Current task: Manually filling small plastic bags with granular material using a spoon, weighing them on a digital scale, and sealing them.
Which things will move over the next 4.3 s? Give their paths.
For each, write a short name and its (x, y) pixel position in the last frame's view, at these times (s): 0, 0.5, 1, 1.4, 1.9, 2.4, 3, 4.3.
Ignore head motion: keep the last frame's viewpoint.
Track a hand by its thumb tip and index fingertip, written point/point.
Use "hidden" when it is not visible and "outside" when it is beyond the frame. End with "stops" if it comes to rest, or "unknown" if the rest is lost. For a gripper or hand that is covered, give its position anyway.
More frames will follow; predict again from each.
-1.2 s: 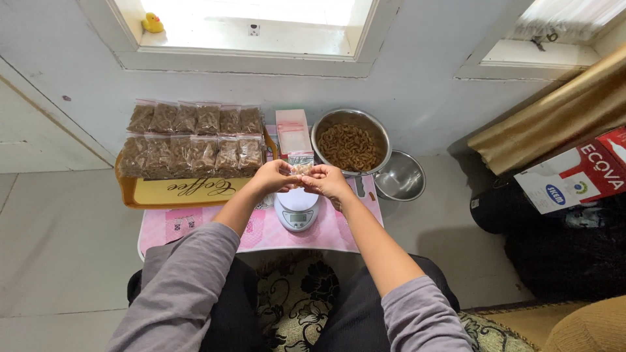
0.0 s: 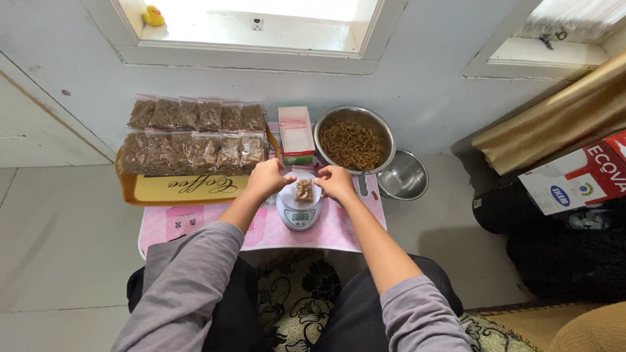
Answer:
small clear zip bag of brown snack pieces: (304, 190) (304, 188) (302, 172) (302, 173) (302, 188) (302, 189) (302, 189) (296, 109)
left hand: (294, 179)/(284, 170) (304, 187)/(295, 179) (302, 176)/(295, 167) (300, 179)/(294, 171) (294, 182)/(289, 174) (293, 180)/(288, 170) (297, 173)/(287, 168) (302, 112)/(298, 116)
right hand: (315, 182)/(319, 174) (310, 191)/(311, 188) (303, 181)/(308, 170) (301, 184)/(307, 171) (312, 183)/(314, 175) (315, 180)/(315, 173) (315, 179)/(316, 173) (289, 126)/(296, 119)

